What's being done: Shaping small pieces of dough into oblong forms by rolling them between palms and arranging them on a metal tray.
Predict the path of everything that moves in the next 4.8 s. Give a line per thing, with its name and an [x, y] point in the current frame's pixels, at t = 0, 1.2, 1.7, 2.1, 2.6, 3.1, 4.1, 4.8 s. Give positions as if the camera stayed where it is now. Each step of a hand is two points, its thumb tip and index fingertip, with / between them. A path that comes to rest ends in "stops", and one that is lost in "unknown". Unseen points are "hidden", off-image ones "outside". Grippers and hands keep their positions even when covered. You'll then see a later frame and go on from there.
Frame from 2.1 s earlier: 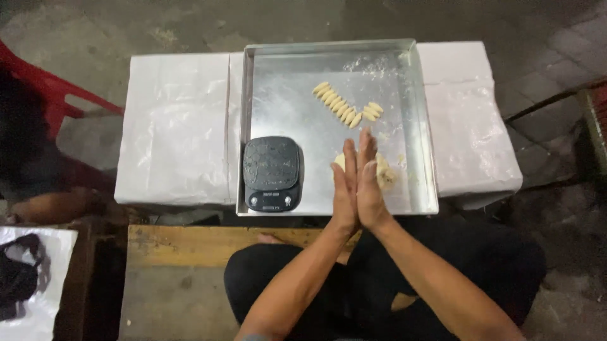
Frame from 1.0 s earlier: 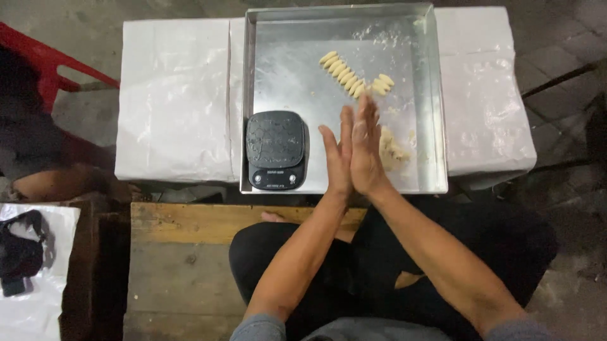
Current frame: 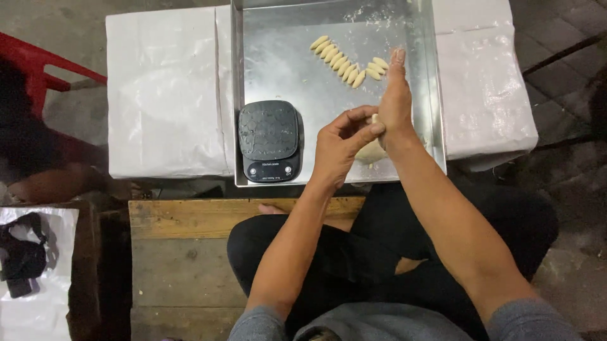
small oblong dough piece: [376, 119] [358, 108] [386, 81] [385, 49] [383, 54] [382, 56] [388, 57] [388, 57]
left hand: [380, 128]/[377, 112] [352, 109]/[353, 101] [340, 104]/[332, 91] [331, 97]/[331, 91] [338, 99]/[339, 94] [337, 99]/[338, 94] [349, 130]/[344, 105] [381, 152]/[395, 124]
right hand: [403, 56]/[394, 53] [383, 85]/[375, 78] [393, 88]/[394, 80] [389, 49]/[393, 48] [391, 52]/[390, 47] [388, 51]/[384, 54] [396, 129]/[393, 111] [397, 144]/[402, 137]

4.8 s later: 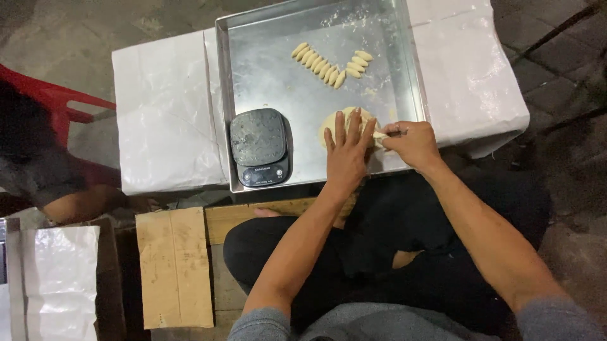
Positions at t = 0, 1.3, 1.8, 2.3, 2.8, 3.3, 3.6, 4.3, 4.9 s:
small oblong dough piece: [381, 137] [259, 129] [344, 131] [349, 134] [337, 139] hidden hidden hidden hidden
left hand: [365, 147]/[373, 119] [264, 132]/[259, 133] [342, 137]/[335, 123] [350, 139]/[342, 127] [331, 130]/[340, 116] [337, 137]/[361, 134] [354, 155]/[359, 144] [335, 158]/[323, 124] [336, 135]/[351, 126]
right hand: [380, 138]/[385, 130] [403, 125]/[397, 115] [353, 137]/[354, 124] [357, 132]/[358, 129] [338, 142]/[341, 134] [323, 138]/[313, 84] [318, 137]/[321, 89] [324, 162]/[319, 117] [351, 138]/[347, 100]

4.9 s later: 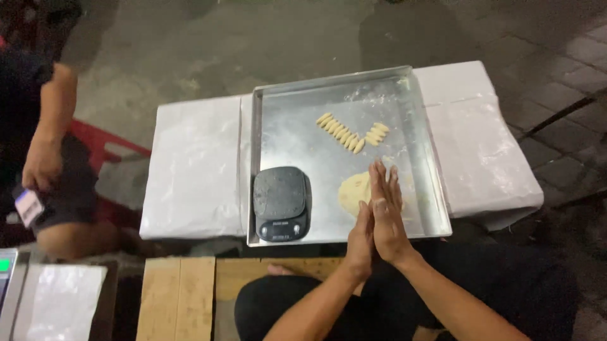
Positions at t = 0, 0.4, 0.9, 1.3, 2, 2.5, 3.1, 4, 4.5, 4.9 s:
small oblong dough piece: hidden hidden hidden hidden hidden [357, 197] [343, 190] stops
left hand: [361, 196]/[374, 188] [351, 184]/[372, 168] [353, 190]/[369, 168] [333, 181]/[350, 159] [338, 185]/[355, 160] [315, 181]/[356, 157] [299, 175]/[335, 145] [303, 177]/[331, 148] [306, 176]/[339, 149] [308, 175]/[341, 150]
right hand: [378, 202]/[376, 166] [373, 189]/[373, 156] [376, 193]/[377, 162] [359, 185]/[361, 156] [368, 182]/[370, 155] [376, 154]/[378, 133] [354, 178]/[348, 166] [339, 196]/[340, 184] [344, 203]/[345, 187] [346, 204]/[347, 185]

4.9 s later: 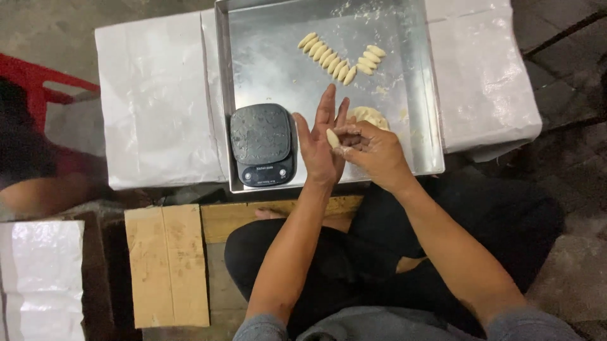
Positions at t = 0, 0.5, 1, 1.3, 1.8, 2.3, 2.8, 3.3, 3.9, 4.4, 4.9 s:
small oblong dough piece: [333, 138] [385, 61] [377, 44] [376, 44] [378, 44] [384, 43] stops
small oblong dough piece: hidden hidden hidden hidden hidden hidden [390, 136] [402, 127] [349, 111] [268, 122] [362, 118]
left hand: [293, 118]/[330, 86] [285, 115]/[310, 91] [295, 109]/[319, 90] [296, 109]/[320, 91] [300, 107]/[320, 91] [359, 136]/[354, 106] [376, 155]/[384, 119] [378, 151]/[383, 117] [347, 120]/[342, 109] [268, 129]/[261, 125] [359, 128]/[353, 110]
right hand: [337, 150]/[338, 128] [389, 71]/[389, 59] [381, 45]/[378, 40] [382, 41]/[378, 36] [385, 40]/[381, 36] [397, 138]/[391, 117] [389, 141]/[393, 128] [404, 130]/[406, 120] [402, 116]/[389, 106] [397, 113]/[394, 106] [371, 127]/[368, 115]

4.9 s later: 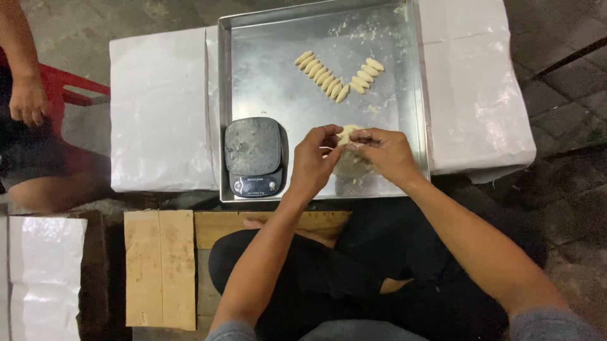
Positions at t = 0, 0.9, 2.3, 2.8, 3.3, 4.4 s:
left hand: [341, 148]/[336, 130] [343, 138]/[342, 132] [361, 152]/[379, 153] [354, 164]/[370, 150] [345, 147]/[359, 126] [341, 142]/[355, 128]
right hand: [354, 147]/[352, 135] [355, 137]/[356, 130] [357, 135]/[347, 110] [367, 143]/[369, 114] [358, 168]/[365, 113] [358, 147]/[362, 102]

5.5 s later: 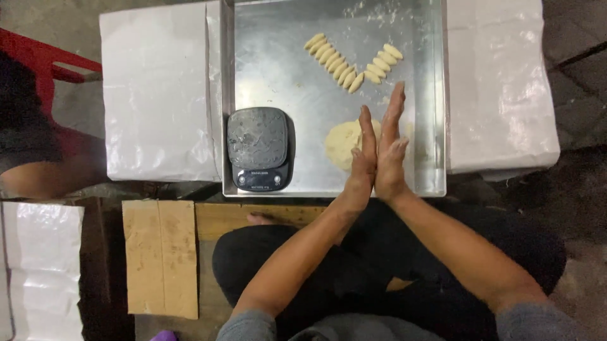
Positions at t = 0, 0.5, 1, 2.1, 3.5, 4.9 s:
small oblong dough piece: hidden [387, 162] [403, 150] [356, 125] [392, 40] [403, 44]
left hand: [374, 134]/[373, 105] [328, 125]/[362, 100] [401, 159]/[400, 145] [352, 124]/[351, 118] [339, 120]/[346, 116] [382, 162]/[394, 138]
right hand: [363, 136]/[388, 96] [427, 110]/[405, 77] [447, 104]/[406, 72] [360, 134]/[360, 117] [403, 41]/[401, 34] [399, 159]/[403, 147]

